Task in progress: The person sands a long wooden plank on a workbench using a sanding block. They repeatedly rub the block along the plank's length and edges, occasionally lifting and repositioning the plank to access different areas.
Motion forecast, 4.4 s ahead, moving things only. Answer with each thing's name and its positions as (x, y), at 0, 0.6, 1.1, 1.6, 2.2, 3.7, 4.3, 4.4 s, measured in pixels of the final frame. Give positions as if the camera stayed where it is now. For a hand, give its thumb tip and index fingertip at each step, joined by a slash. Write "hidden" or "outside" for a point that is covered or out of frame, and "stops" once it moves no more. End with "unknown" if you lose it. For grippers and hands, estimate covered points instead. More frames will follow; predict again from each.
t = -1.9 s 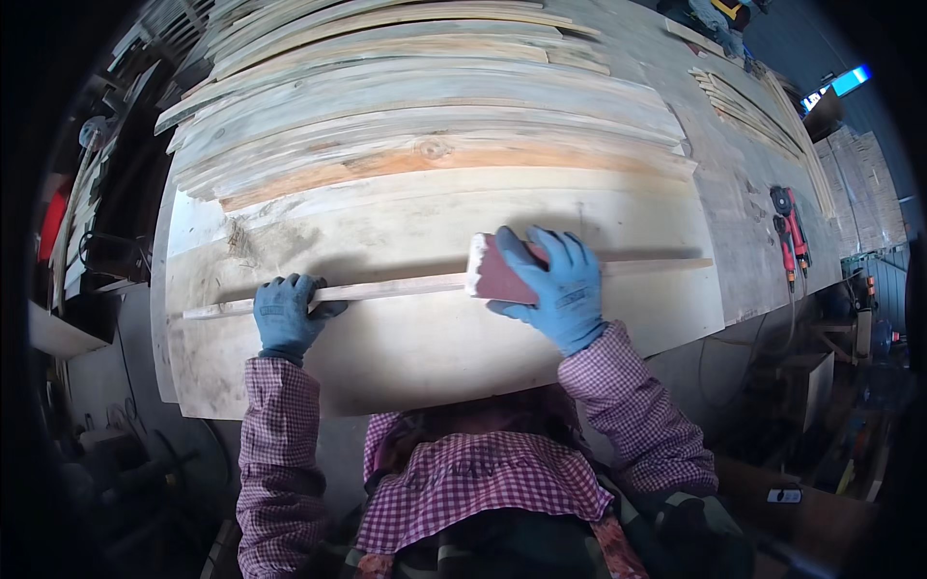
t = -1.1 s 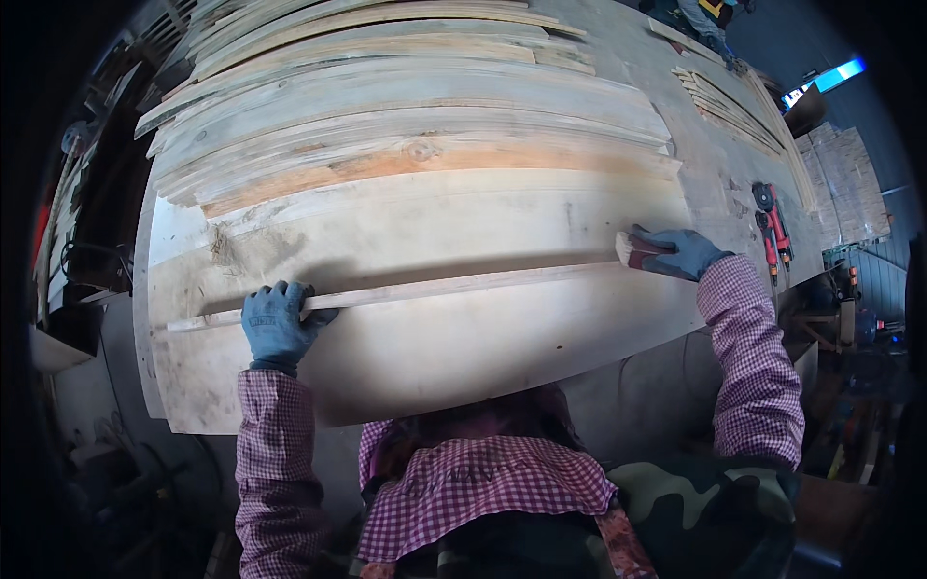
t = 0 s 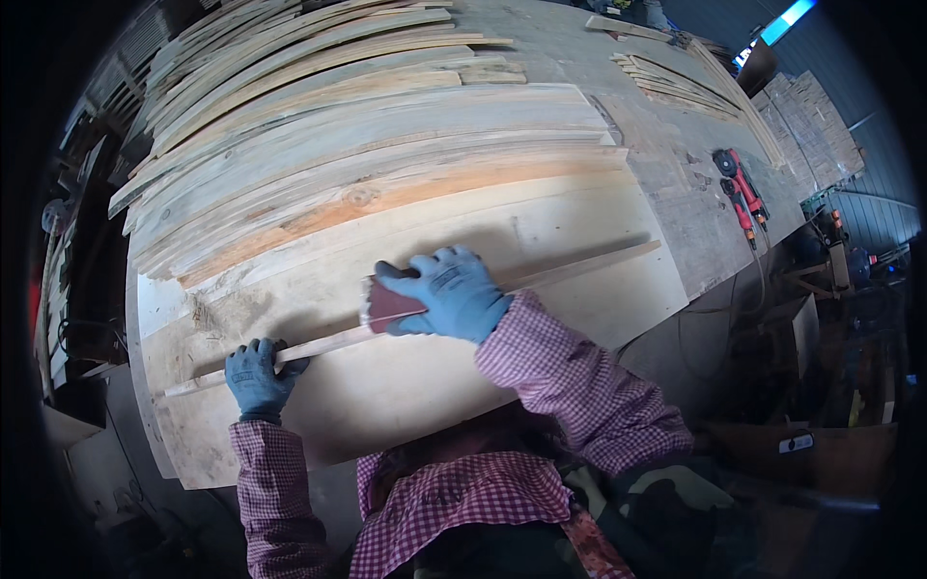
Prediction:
maroon sanding block: (391, 304) (637, 237) (541, 254) (394, 312) (620, 251) (573, 266) (611, 269) (611, 269)
pale wooden plank: (427, 314) (455, 308) (442, 307) (468, 298) (461, 311) (349, 320) (380, 311) (376, 308)
left hand: (300, 358)/(278, 349) (297, 360)/(279, 352) (281, 365)/(264, 352) (275, 360)/(265, 348) (274, 374)/(264, 349) (352, 344)/(315, 285) (390, 334)/(355, 284) (389, 336)/(352, 284)
right hand: (393, 332)/(386, 269) (622, 251)/(654, 220) (524, 279)/(558, 227) (394, 343)/(402, 274) (615, 268)/(622, 241) (562, 288)/(591, 246) (599, 279)/(627, 251) (599, 280)/(627, 252)

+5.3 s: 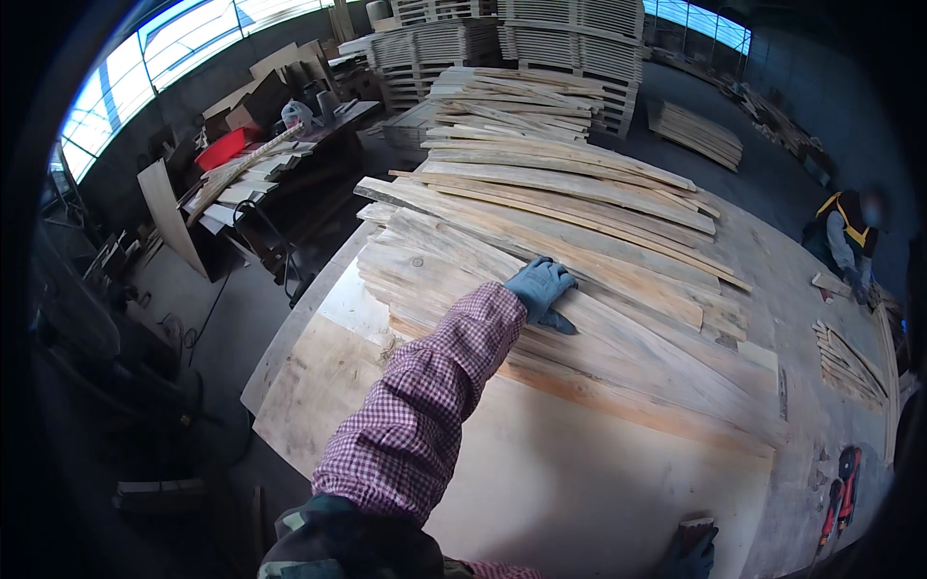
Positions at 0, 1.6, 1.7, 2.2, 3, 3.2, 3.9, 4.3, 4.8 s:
maroon sanding block: (695, 531) (685, 538) (685, 538) (686, 531) (703, 555) (716, 553) (493, 491) (730, 521) (497, 494)
pale wooden plank: (579, 308) (624, 329) (626, 330) (604, 294) stops
orange-tinted knotted wooden plank: (587, 379) (587, 379) (587, 379) (599, 392) (577, 488) (557, 504) (545, 505) (547, 513) (554, 508)
left hand: (567, 333)/(572, 283) (537, 261)/(527, 257) (537, 260)/(526, 258) (551, 400)/(578, 366) (551, 495)/(567, 470) (545, 524)/(557, 487) (450, 501)/(455, 452) (448, 501)/(457, 459) (449, 498)/(466, 438)
right hand: (678, 536)/(715, 530) (667, 548)/(709, 536) (667, 547)/(709, 536) (670, 541)/(712, 529) (683, 556)/(724, 554) (700, 557)/(739, 548) (487, 512)/(508, 472) (707, 524)/(742, 509) (494, 517)/(511, 476)

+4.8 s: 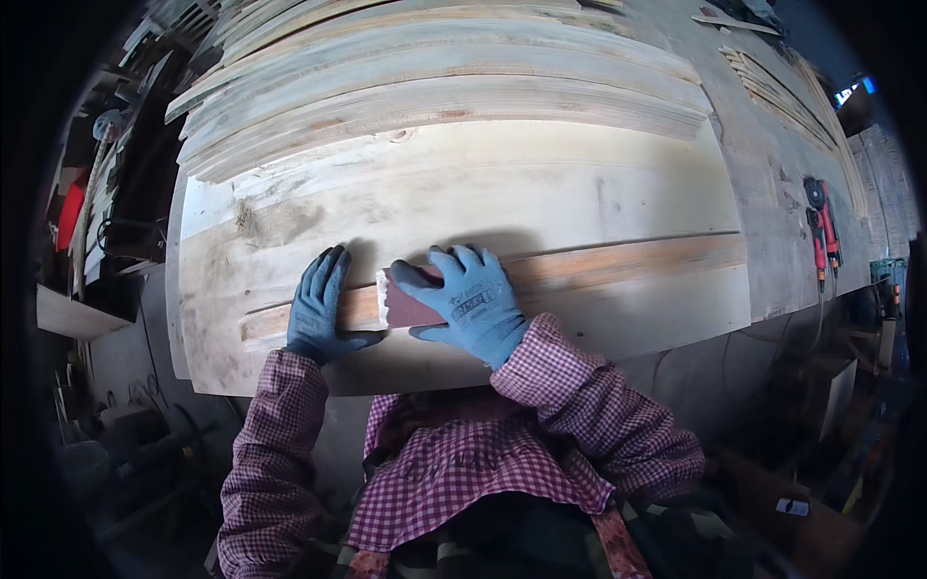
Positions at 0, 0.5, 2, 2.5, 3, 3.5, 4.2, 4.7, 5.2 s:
maroon sanding block: (411, 295) (499, 272) (561, 236) (744, 237) (576, 263) (706, 230) (698, 239) (709, 235) (687, 225)
orange-tinted knotted wooden plank: (490, 284) (483, 298) (456, 297) (453, 294) (429, 293) (443, 297) (449, 294) (445, 289) (454, 299)
left hand: (376, 332)/(347, 253) (386, 340)/(348, 256) (371, 331)/(355, 259) (356, 331)/(349, 264) (347, 325)/(340, 263) (355, 328)/(350, 262) (362, 330)/(353, 262) (356, 329)/(349, 262) (368, 330)/(356, 262)
right hand: (427, 325)/(412, 265) (505, 302)/(502, 243) (546, 261)/(581, 213) (717, 240)/(748, 232) (566, 281)/(599, 228) (679, 237)/(719, 223) (681, 251)/(721, 233) (686, 248)/(721, 228) (669, 238)/(712, 217)

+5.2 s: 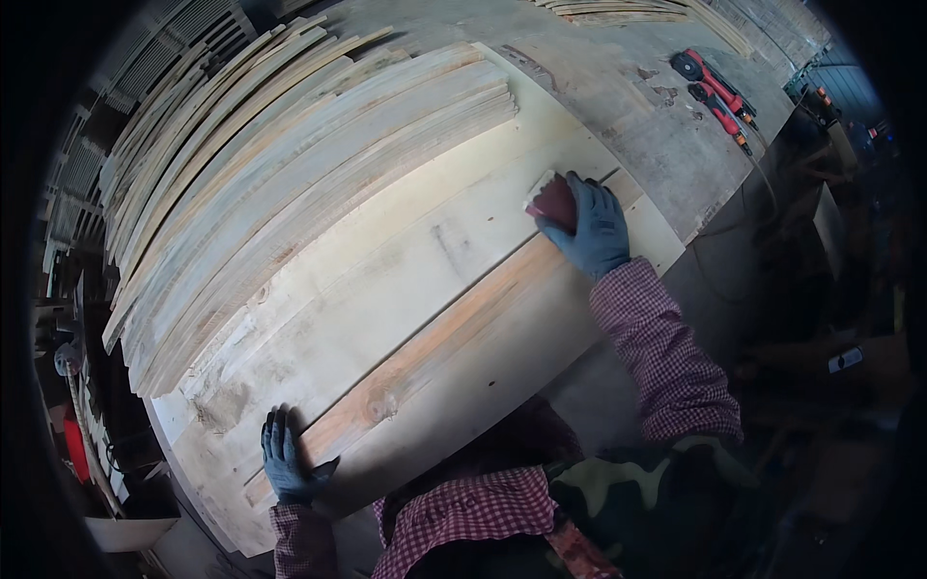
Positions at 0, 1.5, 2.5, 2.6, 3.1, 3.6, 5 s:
maroon sanding block: (553, 203) (627, 169) (665, 207) (658, 197) (539, 248) (599, 189) (352, 406)
left hand: (333, 455)/(290, 411) (335, 458)/(290, 413) (330, 461)/(294, 419) (329, 462)/(294, 418) (328, 455)/(293, 418) (339, 456)/(294, 413) (377, 441)/(327, 386)
right hand: (543, 226)/(575, 177) (617, 177)/(650, 160) (665, 211)/(674, 190) (657, 197)/(667, 177) (538, 276)/(549, 218) (590, 212)/(602, 167) (430, 279)/(420, 233)

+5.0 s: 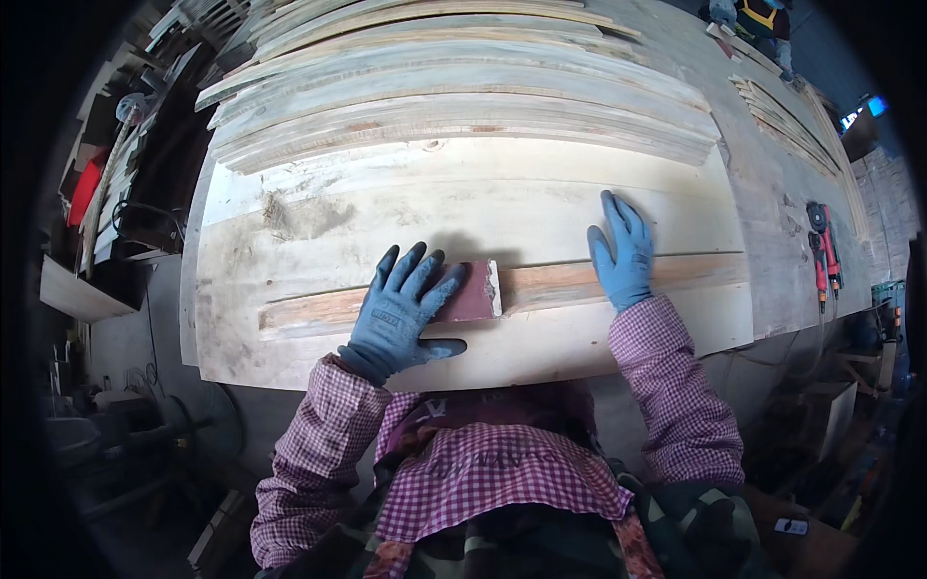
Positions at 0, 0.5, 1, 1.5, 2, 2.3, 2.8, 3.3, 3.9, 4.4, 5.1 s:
maroon sanding block: (461, 292) (546, 276) (276, 315) (301, 338) (454, 300) (253, 333) (351, 316) (354, 329) (348, 352) (257, 359) (247, 335)
orange-tinted knotted wooden plank: (507, 289) (513, 290) (485, 301) (500, 300) (494, 295) (501, 298) (489, 300) stops
left hand: (455, 339)/(453, 260) (584, 306)/(582, 253) (310, 293)/(281, 270) (336, 335)/(309, 297) (494, 307)/(480, 257) (279, 316)/(249, 294) (388, 310)/(356, 270) (388, 313)/(354, 278) (388, 339)/(353, 303) (286, 344)/(251, 320) (267, 325)/(244, 301)
right hand: (584, 234)/(602, 195) (618, 241)/(629, 208) (625, 239)/(636, 208) (638, 240)/(646, 209) (641, 238)/(648, 209) (638, 239)/(644, 209) (584, 250)/(578, 215) (581, 249)/(577, 213) (579, 247)/(577, 212) stops

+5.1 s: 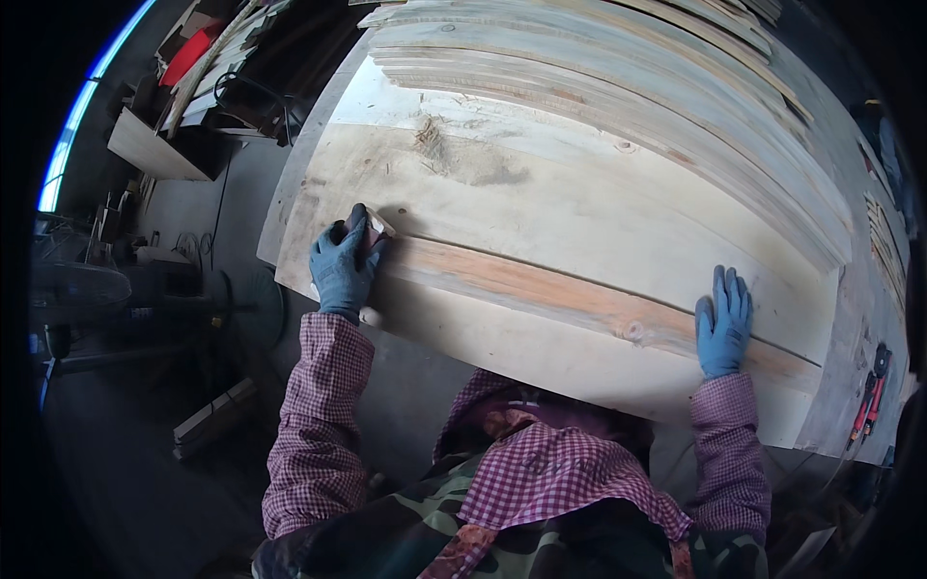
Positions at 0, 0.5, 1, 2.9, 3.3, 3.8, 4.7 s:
maroon sanding block: (356, 249) (580, 280) (578, 312) (361, 238) (548, 273) (376, 206) (523, 228)
orange-tinted knotted wooden plank: (623, 318) (626, 315) (621, 313) (624, 313) (625, 295) (630, 288) (633, 296)
left hand: (383, 247)/(367, 212) (605, 314)/(624, 269) (604, 338)/(621, 292) (394, 242)/(379, 207) (591, 299)/(601, 247) (415, 206)/(390, 168) (558, 248)/(555, 198)
right hand: (706, 303)/(721, 269) (712, 304)/(729, 272) (710, 303)/(726, 271) (684, 361)/(704, 306) (700, 340)/(712, 295) (700, 320)/(714, 302) (701, 329)/(713, 308)

